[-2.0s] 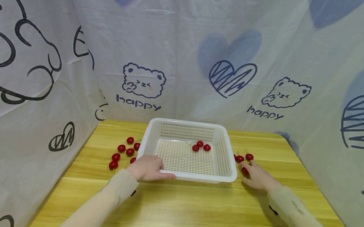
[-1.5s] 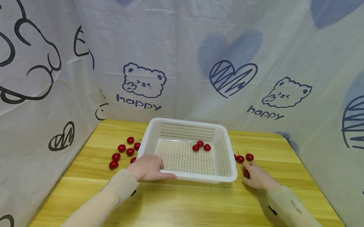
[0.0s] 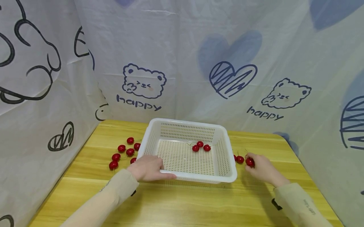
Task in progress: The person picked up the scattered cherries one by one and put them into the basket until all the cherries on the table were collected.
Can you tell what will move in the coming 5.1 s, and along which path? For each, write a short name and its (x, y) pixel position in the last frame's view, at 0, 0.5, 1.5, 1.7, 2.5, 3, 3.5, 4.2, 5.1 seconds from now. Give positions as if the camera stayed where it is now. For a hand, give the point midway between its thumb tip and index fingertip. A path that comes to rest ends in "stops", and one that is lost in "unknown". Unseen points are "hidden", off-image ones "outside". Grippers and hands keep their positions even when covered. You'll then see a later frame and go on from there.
red cherry: (250, 163) (246, 155) (226, 140) (223, 138) (206, 129) (198, 129) (195, 135) (192, 138) hidden
right hand: (241, 161) (237, 155) (218, 141) (214, 137) (198, 129) (192, 129) (191, 135) (188, 138) (188, 138)

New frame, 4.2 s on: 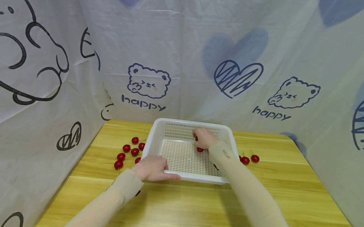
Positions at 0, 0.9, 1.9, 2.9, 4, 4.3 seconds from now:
right hand: (192, 138) (192, 138) (227, 132) (251, 152) (250, 157) (250, 158)

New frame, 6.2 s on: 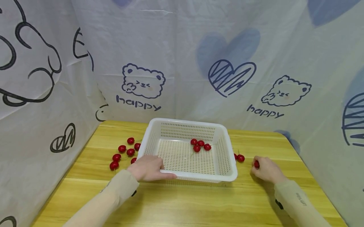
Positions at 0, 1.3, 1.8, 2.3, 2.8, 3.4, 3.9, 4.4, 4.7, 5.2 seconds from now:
red cherry: (257, 164) (239, 141) (226, 133) (216, 124) (208, 122) (194, 128) (189, 135) (187, 138) (186, 139) (186, 146)
right hand: (248, 165) (231, 140) (218, 132) (209, 123) (202, 123) (190, 130) (187, 137) (185, 139) (185, 140) (186, 142)

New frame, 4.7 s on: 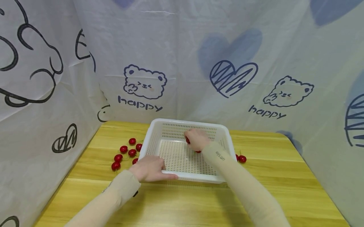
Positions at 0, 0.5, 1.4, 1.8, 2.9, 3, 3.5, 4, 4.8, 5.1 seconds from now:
red cherry: (188, 140) (188, 147) (189, 152) stops
right hand: (186, 141) (188, 143) (192, 137) (200, 137) (227, 140) (232, 141) (243, 152) (242, 155) (238, 157) (239, 158)

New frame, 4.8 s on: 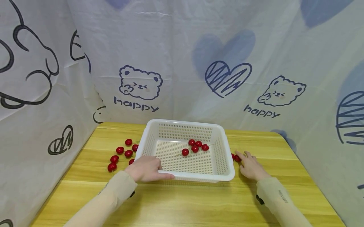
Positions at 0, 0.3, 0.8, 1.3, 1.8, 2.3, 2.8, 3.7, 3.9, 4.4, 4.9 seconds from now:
red cherry: (238, 158) (238, 160) (241, 164) (242, 166) (243, 168) (245, 168) (247, 164) (239, 147) (236, 142) (222, 133) (211, 130)
right hand: (234, 156) (234, 157) (234, 162) (235, 166) (237, 168) (238, 168) (239, 164) (232, 148) (228, 143) (216, 135) (205, 132)

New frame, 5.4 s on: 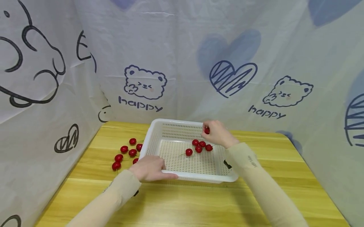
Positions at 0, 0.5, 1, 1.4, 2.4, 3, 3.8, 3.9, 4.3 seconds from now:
red cherry: (207, 131) (200, 132) (195, 136) (194, 140) (192, 143) (192, 148) stops
right hand: (202, 133) (196, 135) (192, 139) (192, 143) (190, 145) (190, 144) (202, 138) (205, 138) (216, 137)

